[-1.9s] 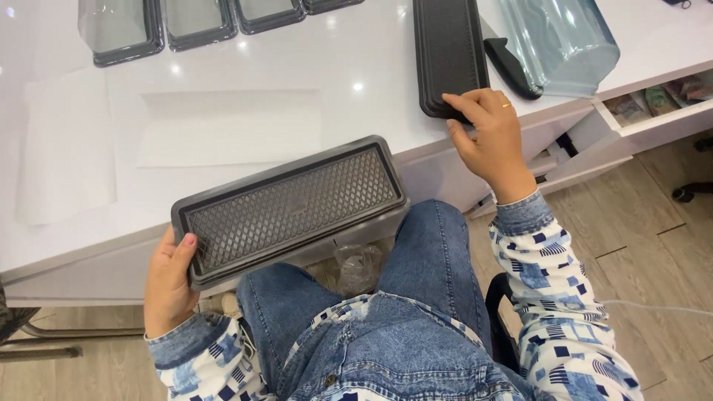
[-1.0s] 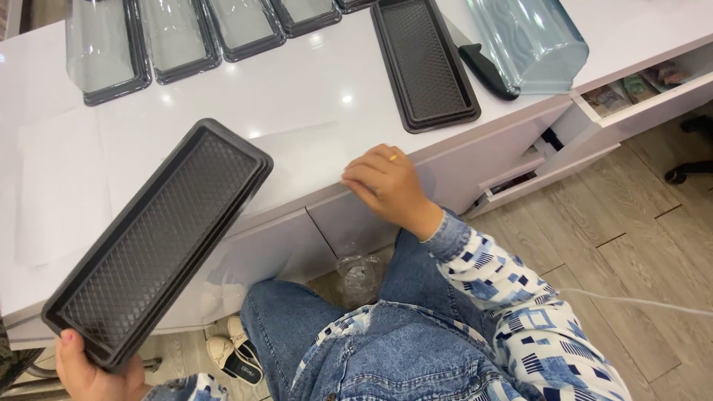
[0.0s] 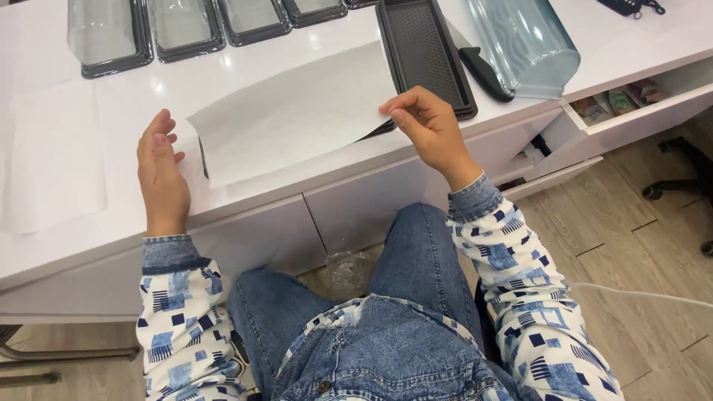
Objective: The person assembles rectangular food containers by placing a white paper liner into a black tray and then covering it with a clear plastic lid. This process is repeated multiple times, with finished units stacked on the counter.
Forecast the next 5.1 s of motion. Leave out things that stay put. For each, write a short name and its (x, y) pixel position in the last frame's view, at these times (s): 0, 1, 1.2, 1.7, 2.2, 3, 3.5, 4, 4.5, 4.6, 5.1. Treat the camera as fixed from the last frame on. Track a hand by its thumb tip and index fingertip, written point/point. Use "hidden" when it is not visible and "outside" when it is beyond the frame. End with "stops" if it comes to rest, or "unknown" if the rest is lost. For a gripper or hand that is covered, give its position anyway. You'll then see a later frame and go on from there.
white paper liner: (295, 111) (294, 120) (294, 117) (285, 122) (292, 128) (292, 131) (296, 133) (298, 136) (294, 138) stops
left hand: (156, 140)/(165, 114) (285, 167)/(281, 153) (294, 166)/(286, 149) (287, 163)/(285, 156) (251, 185)/(249, 178) (268, 183)/(266, 171) (277, 178)/(276, 178) (281, 183)/(278, 178) (282, 185)/(281, 178) (283, 185)/(283, 178) (286, 179)/(285, 173)
right hand: (389, 108)/(384, 110) (375, 123)/(370, 94) (382, 122)/(373, 93) (360, 141)/(348, 120) (356, 144)/(353, 138) (361, 142)/(354, 139) (360, 139)/(357, 140) (361, 133)/(357, 136) (328, 139)/(321, 132) (305, 143)/(298, 139) (323, 127)/(316, 126)

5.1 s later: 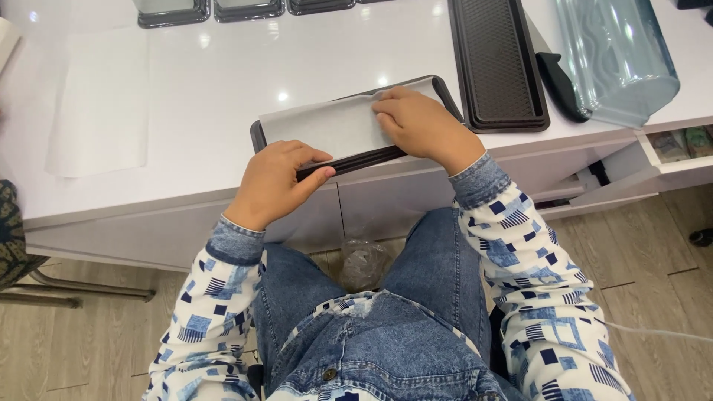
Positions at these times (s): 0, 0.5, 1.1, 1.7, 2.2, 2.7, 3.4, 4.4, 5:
stack of clear plastic lids: (616, 56) (616, 56) (616, 56) (616, 56) (626, 41) (673, 108) (505, 125) (537, 137) (616, 60)
clear plastic lid: hidden hidden hidden hidden hidden hidden hidden (466, 151) (245, 133)
left hand: (330, 165)/(329, 158) (323, 125)/(312, 130) (332, 186)/(327, 166) (313, 169)/(312, 156) (322, 206)/(317, 192) (492, 273)/(497, 231) (467, 282)/(471, 258) (426, 254)/(425, 256) (135, 238)/(152, 245)
right hand: (377, 116)/(369, 112) (385, 118)/(381, 107) (385, 157)/(384, 149) (438, 121)/(445, 102) (621, 83)/(693, 63) (601, 230)/(646, 194) (523, 251)/(486, 213) (513, 255)/(546, 215) (606, 97)/(683, 81)

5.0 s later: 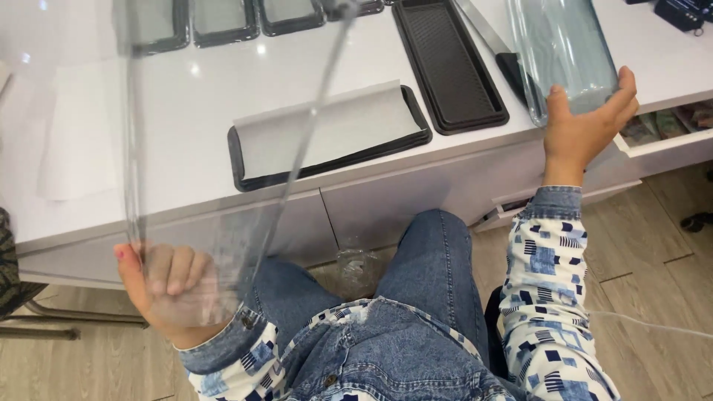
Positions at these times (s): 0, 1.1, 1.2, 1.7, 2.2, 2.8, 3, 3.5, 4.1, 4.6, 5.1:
black plastic tray: (329, 139) (329, 139) (329, 139) (329, 139) (323, 127) (331, 173) (321, 172) (338, 215) (354, 225) (363, 232) (331, 61)
white paper liner: (326, 129) (326, 129) (326, 129) (326, 129) (321, 124) (329, 167) (321, 172) (338, 222) (355, 233) (364, 237) (330, 46)
clear plastic lid: (223, 145) (324, 118) (323, 116) (319, 117) (320, 115) (329, 164) (320, 171) (339, 227) (356, 237) (367, 238) (340, 37)
left hand: (121, 251)/(137, 255) (267, 170)/(206, 118) (265, 163)/(207, 114) (269, 151)/(226, 109) (275, 168)/(221, 117) (288, 238)/(206, 178) (254, 234)/(212, 202) (217, 251)/(236, 227) (227, 238)/(233, 230) (227, 231)/(249, 229) (188, 151)/(213, 109)
right hand: (562, 89)/(627, 68) (428, 89)/(425, 58) (419, 85)/(417, 57) (399, 79)/(404, 66) (393, 87)/(401, 81) (435, 136)/(436, 105) (438, 150)/(429, 139) (442, 185)/(443, 183) (472, 190)/(467, 198) (481, 190)/(474, 199) (468, 69)/(446, 62)

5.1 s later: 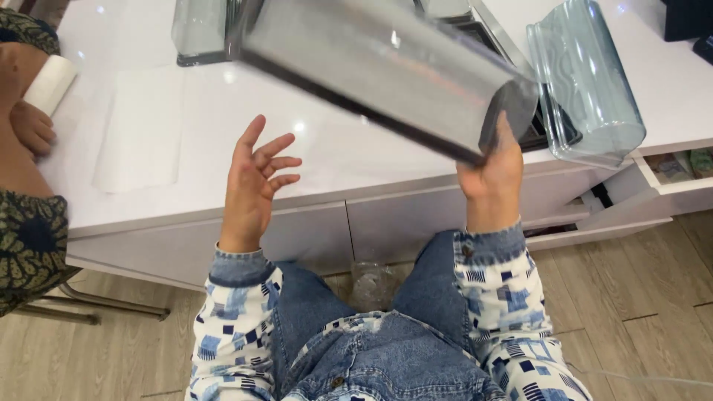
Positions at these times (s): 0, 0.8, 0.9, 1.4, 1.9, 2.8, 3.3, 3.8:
black plastic tray: (373, 89) outside outside outside outside stops
white paper liner: (373, 76) outside outside outside outside stops
white paper liner: (139, 128) (139, 128) (139, 128) (139, 128) (139, 128) (192, 130) (323, 110) (324, 110)
clear plastic lid: (384, 69) outside outside outside outside stops
left hand: (239, 162)/(261, 125) (293, 147)/(288, 142) (293, 148)/(287, 142) (294, 150)/(286, 142) (295, 142)/(283, 142) (205, 175)/(198, 180) (335, 161)/(332, 155) (345, 155)/(336, 153)
right hand: (504, 104)/(482, 97) outside outside/(433, 3) outside (442, 10)/(430, 21) (389, 91)/(388, 95) (415, 113)/(410, 115) (701, 58)/outside

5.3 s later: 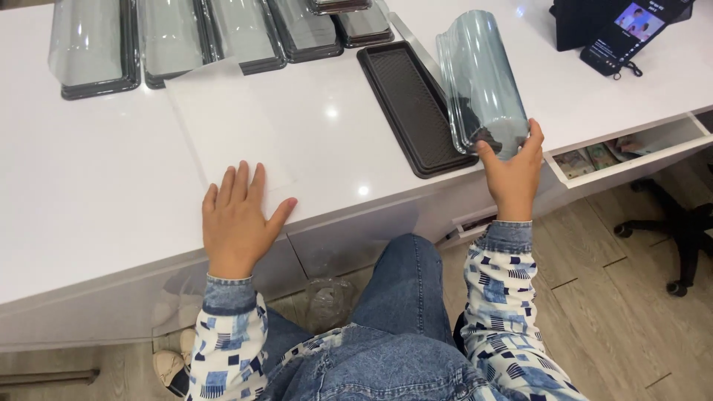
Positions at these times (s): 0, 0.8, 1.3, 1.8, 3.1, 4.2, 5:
stack of black plastic trays: (417, 108) (412, 112) (309, 211) (325, 185) (344, 185) (373, 207) (351, 197)
white paper liner: (228, 128) (216, 215) (150, 237) (201, 155) (131, 203) stops
stack of clear plastic lids: (482, 85) (489, 122) stops
left hand: (295, 198)/(261, 172) (204, 279)/(212, 270) (82, 341)/(60, 337) (137, 191)/(113, 199) (304, 278)/(293, 257) (351, 356)/(338, 316) (354, 328)/(341, 306)
right hand: (480, 141)/(535, 118) (389, 186)/(401, 155) (403, 199)/(383, 191) (391, 192)/(387, 175) (344, 268)/(332, 252) (364, 300)/(350, 282) (353, 309)/(349, 291)

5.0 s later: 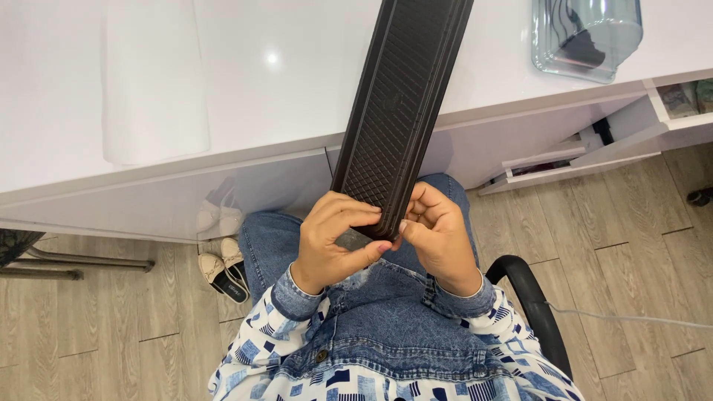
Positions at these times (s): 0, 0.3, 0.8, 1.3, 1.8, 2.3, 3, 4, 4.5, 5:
stack of black plastic trays: (403, 106) (396, 116) (385, 132) (386, 132) (382, 131) (401, 117) (368, 122) (370, 129) (376, 118) (382, 120)
left hand: (393, 242)/(381, 218) (390, 239)/(378, 217) (364, 251)/(342, 229) (372, 263)/(343, 239) (379, 255)/(358, 234) (354, 238)/(344, 213) (365, 245)/(348, 225) (377, 249)/(358, 233) (396, 241)/(387, 219) (386, 242)/(378, 225)
right hand: (392, 224)/(391, 206) (392, 214)/(388, 200) (375, 231)/(374, 212) (381, 231)/(374, 208) (379, 243)/(379, 217) (380, 237)/(382, 198) (386, 225)/(390, 193) (388, 241)/(418, 220) (399, 231)/(444, 205) (428, 223)/(477, 198)

